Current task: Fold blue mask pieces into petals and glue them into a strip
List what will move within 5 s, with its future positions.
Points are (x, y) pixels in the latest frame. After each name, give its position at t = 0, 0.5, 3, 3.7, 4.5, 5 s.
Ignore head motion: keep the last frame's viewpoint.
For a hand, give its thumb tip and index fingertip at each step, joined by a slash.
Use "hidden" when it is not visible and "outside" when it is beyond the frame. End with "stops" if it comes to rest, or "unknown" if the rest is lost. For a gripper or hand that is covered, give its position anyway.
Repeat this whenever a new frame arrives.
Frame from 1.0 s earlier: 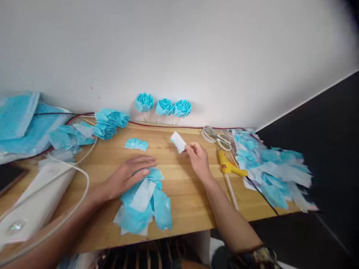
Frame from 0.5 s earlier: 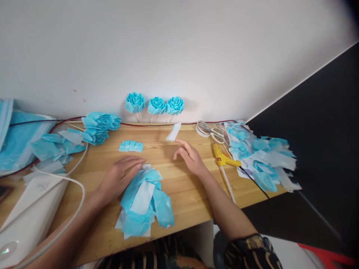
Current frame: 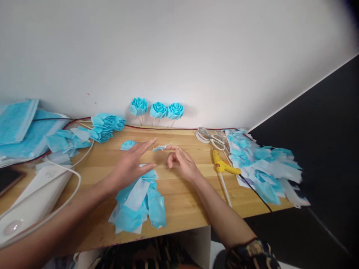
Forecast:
small blue and white mask piece: (160, 148) (166, 156) (163, 150) (158, 149) (158, 147) (149, 138)
left hand: (155, 162)/(156, 140) (162, 141)/(162, 129) (133, 204)/(141, 194) (159, 149)/(159, 152) (157, 142)/(160, 157) (152, 141)/(155, 143)
right hand: (176, 149)/(164, 149) (191, 141)/(179, 141) (165, 145)/(166, 148) (171, 140)/(167, 134) (164, 149)/(162, 150) (163, 150)/(158, 135)

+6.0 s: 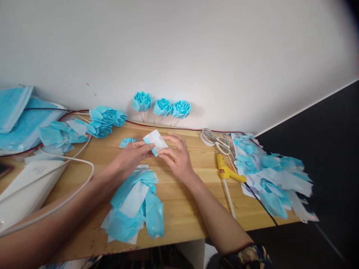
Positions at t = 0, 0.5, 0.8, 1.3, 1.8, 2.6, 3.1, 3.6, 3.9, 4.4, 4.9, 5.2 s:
small blue and white mask piece: (155, 142) (153, 141) (155, 143) (156, 142) (160, 143) (164, 145) (161, 143) (154, 140) (156, 140) (156, 140) (149, 142) (151, 144)
yellow hot glue gun: (225, 170) (225, 170) (225, 170) (225, 170) (225, 170) (225, 170) (225, 170) (225, 170) (224, 169) (213, 157) (182, 155) (181, 157)
left hand: (158, 144)/(158, 148) (155, 143)/(157, 144) (158, 145)/(159, 147) (159, 147)/(161, 146) (163, 151)/(163, 144) (162, 151)/(164, 148) (158, 146)/(157, 153) (155, 144)/(154, 150) (156, 143)/(154, 150) (156, 144)/(155, 152) (148, 146)/(152, 153) (150, 147)/(155, 153)
right hand: (161, 152)/(157, 155) (166, 154)/(158, 147) (160, 154)/(157, 155) (163, 151)/(162, 150) (164, 149)/(165, 140) (164, 149)/(170, 130) (162, 151)/(165, 133) (193, 151)/(188, 137) (235, 178)/(222, 162) (210, 160)/(205, 145) (184, 155)/(174, 145) (182, 158)/(173, 144)

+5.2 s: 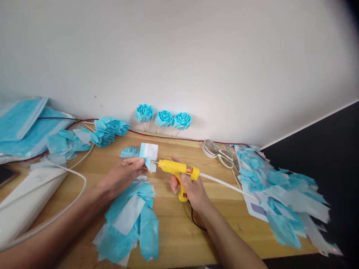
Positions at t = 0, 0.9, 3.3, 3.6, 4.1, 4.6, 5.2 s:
small blue and white mask piece: (149, 155) (149, 157) (151, 160) (156, 164) (155, 169) (151, 172) (146, 172)
yellow hot glue gun: (178, 170) (176, 173) (201, 176) stops
left hand: (148, 160)/(152, 165) (149, 159)/(152, 164) (149, 163)/(146, 172) (153, 167)/(148, 179) (153, 169)/(150, 175) (151, 167)/(149, 173) (150, 165)/(148, 171)
right hand: (179, 172)/(172, 156) (172, 177)/(169, 158) (156, 168)/(156, 153) (154, 169)/(157, 149) (162, 162)/(157, 155) (159, 168)/(155, 170) (160, 172)/(152, 172)

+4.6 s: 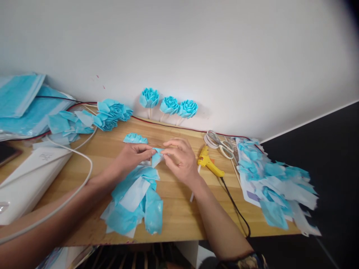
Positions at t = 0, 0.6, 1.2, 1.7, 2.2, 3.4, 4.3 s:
small blue and white mask piece: (157, 156) (153, 156) (160, 155) (155, 152) (154, 150) (155, 153) (153, 150)
yellow hot glue gun: (206, 161) (206, 161) (206, 161) (206, 161) (203, 158) (186, 160) (197, 162)
left hand: (157, 151)/(154, 158) (157, 149)/(154, 155) (158, 149)/(156, 158) (155, 147)/(151, 154) (155, 144)/(151, 150) (159, 148)/(158, 152) (155, 144)/(151, 147)
right hand: (166, 153)/(161, 154) (166, 156)/(159, 156) (159, 157)/(160, 139) (185, 152)/(181, 138) (213, 169)/(205, 154) (183, 160)/(175, 158) (198, 169)/(198, 147)

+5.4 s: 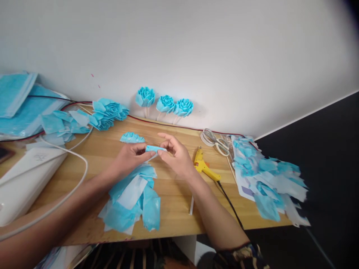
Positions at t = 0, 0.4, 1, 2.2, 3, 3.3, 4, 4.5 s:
small blue and white mask piece: (155, 150) (154, 151) (157, 152) (155, 151) (159, 149) (159, 148) (158, 151) (152, 143)
left hand: (156, 152)/(152, 158) (157, 154)/(153, 159) (157, 150)/(153, 157) (156, 149)/(151, 154) (157, 149)/(153, 156) (156, 149)/(155, 154) (158, 152)/(153, 159) (151, 143)/(146, 152)
right hand: (161, 151)/(158, 134) (163, 148)/(161, 134) (160, 152)/(158, 136) (158, 150)/(156, 137) (160, 150)/(159, 135) (157, 153)/(158, 136) (158, 152)/(158, 136) (163, 152)/(156, 147)

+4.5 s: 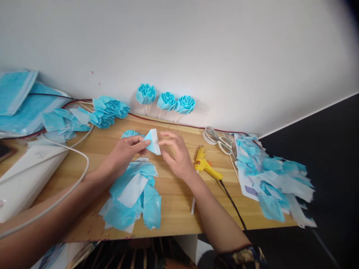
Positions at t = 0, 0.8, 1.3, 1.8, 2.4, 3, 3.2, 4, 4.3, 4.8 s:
small blue and white mask piece: (153, 141) (153, 142) (156, 142) (153, 143) (156, 144) (155, 144) (155, 145) (156, 152) (154, 150) (153, 148)
left hand: (152, 141)/(147, 150) (153, 145)/(149, 151) (156, 147)/(152, 153) (155, 148)/(152, 152) (156, 148)/(153, 155) (157, 150)/(153, 154) (156, 151)/(152, 156) (157, 156)/(153, 160) (156, 153)/(154, 157) (156, 150)/(151, 156)
right hand: (164, 150)/(157, 145) (157, 151)/(158, 149) (158, 151)/(160, 134) (157, 154)/(159, 133) (161, 148)/(160, 134) (160, 148)/(160, 135) (165, 144)/(161, 135) (164, 149)/(160, 148) (163, 150)/(155, 149) (164, 150)/(153, 148)

